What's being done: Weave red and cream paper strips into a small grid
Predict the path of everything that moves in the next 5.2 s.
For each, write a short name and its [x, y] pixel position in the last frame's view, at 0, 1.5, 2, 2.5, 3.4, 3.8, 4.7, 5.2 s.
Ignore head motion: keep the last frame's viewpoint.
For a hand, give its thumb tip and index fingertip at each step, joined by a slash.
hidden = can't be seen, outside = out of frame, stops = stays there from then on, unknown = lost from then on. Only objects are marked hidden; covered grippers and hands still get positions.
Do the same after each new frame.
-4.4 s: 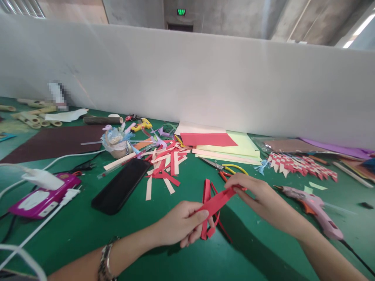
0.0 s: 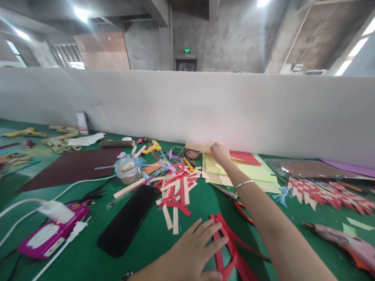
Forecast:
cream paper sheet: [204, 148] hidden outside outside [250, 278] [249, 279] [246, 279] outside
bunch of red paper strips: [233, 247] hidden [219, 210] stops
folded red paper strip: [218, 251] hidden [208, 207] stops
left hand: outside/[229, 241] [210, 254]/[200, 200] outside outside outside outside outside outside
right hand: [209, 152]/[211, 148] [362, 261]/[290, 219] [268, 232]/[255, 223] outside outside outside outside outside

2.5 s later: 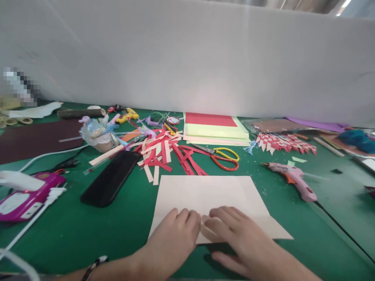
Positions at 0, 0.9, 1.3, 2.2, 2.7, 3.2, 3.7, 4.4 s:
left hand: [191, 237]/[196, 221] [179, 218]/[171, 230] [171, 228]/[165, 232] [178, 231]/[193, 219] outside/[214, 230] outside/[212, 229] outside/[174, 230] outside/[210, 229]
right hand: [217, 250]/[206, 231] [217, 218]/[219, 222] [216, 217]/[216, 223] [215, 218]/[220, 224] [222, 217]/[226, 224] [225, 214]/[230, 222] [226, 215]/[230, 223] [234, 219]/[240, 224]

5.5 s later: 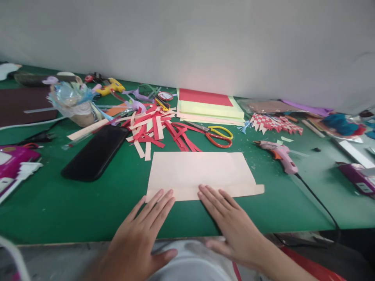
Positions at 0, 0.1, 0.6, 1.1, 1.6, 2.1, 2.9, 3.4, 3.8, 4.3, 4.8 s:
cream paper sheet: [200, 175] [202, 175] [202, 175] [201, 173] [220, 159] [196, 163] [186, 157] [195, 173] [212, 162] [201, 165] [182, 185]
left hand: [174, 250]/[176, 200] [175, 250]/[175, 200] [154, 247]/[158, 201] [178, 203]/[179, 190] [204, 178]/[189, 186] [176, 156]/[165, 168] [168, 136]/[167, 142] [185, 130]/[175, 147] [93, 110]/[91, 129] [200, 137]/[188, 148] [205, 142]/[185, 162]
right hand: [204, 245]/[199, 194] [224, 238]/[216, 195] [262, 227]/[253, 194] [237, 189]/[224, 187] [205, 175]/[206, 184] [250, 147]/[252, 160] [229, 134]/[225, 146] [228, 134]/[232, 153] [255, 130]/[252, 145] [240, 131]/[236, 146] [237, 135]/[236, 151]

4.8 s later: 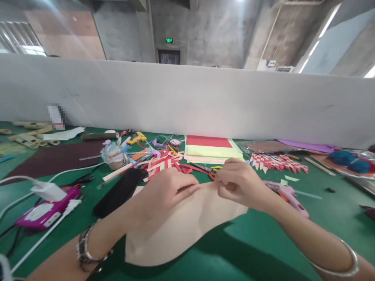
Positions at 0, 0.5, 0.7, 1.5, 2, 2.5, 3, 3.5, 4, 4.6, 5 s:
cream paper sheet: [187, 217] [181, 209] [184, 203] [205, 194] [198, 202] [192, 194] [192, 193] [191, 206] [200, 209] [195, 210] [192, 201]
left hand: [200, 187]/[189, 200] [183, 179]/[178, 190] [188, 177]/[189, 182] [135, 157]/[134, 164] [193, 198]/[192, 173] [188, 191]/[181, 186] [186, 189]/[179, 183] [180, 197]/[170, 206] [164, 188]/[159, 194] [166, 183]/[162, 186] [168, 195]/[171, 191]
right hand: [223, 181]/[224, 192] [237, 169]/[231, 167] [214, 179]/[217, 190] [238, 174]/[242, 184] [227, 177]/[228, 186] [220, 182]/[208, 181] [208, 181]/[209, 182] [214, 199]/[228, 209] [224, 194]/[242, 201] [225, 190]/[242, 198] [233, 186]/[235, 198]

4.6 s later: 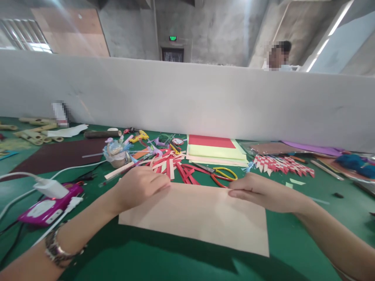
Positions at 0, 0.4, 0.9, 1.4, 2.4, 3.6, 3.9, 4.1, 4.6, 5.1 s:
cream paper sheet: [198, 213] [194, 204] [205, 207] [207, 212] [205, 212] [206, 208] stops
left hand: [169, 184]/[164, 187] [171, 196]/[173, 192] [182, 222]/[183, 226] [176, 238]/[183, 232] [176, 232]/[171, 241] [174, 224]/[177, 223] [175, 232]/[180, 231] [176, 246]/[183, 234] [183, 265]/[189, 230] [195, 266]/[197, 225]
right hand: [230, 194]/[248, 203] [238, 189]/[240, 202] [230, 227]/[224, 208] [208, 241]/[196, 231] [195, 234]/[192, 236] [186, 227]/[190, 222] [184, 226]/[187, 221] [191, 226]/[194, 218] [234, 223]/[235, 212] [221, 247]/[212, 218]

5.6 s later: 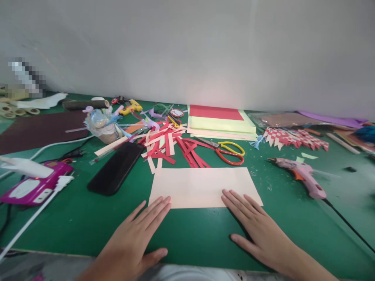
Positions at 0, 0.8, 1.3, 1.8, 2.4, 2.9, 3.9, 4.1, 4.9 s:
cream paper sheet: [203, 187] [201, 190] [226, 189] [196, 180] [200, 175] [197, 182] [198, 183] [199, 183] [178, 189]
left hand: [166, 250]/[173, 206] [148, 229]/[152, 208] [163, 173]/[168, 163] [199, 97]/[197, 95] [198, 109]/[196, 123] [194, 107]/[197, 116] [199, 104]/[187, 117] [200, 108]/[190, 121] [193, 109]/[178, 118]
right hand: [232, 232]/[223, 199] [252, 201]/[238, 196] [291, 149]/[275, 151] [223, 114]/[211, 122] [205, 117]/[212, 122] [213, 113]/[218, 125] [207, 113]/[213, 127] [200, 116]/[203, 129] [192, 123]/[200, 139]

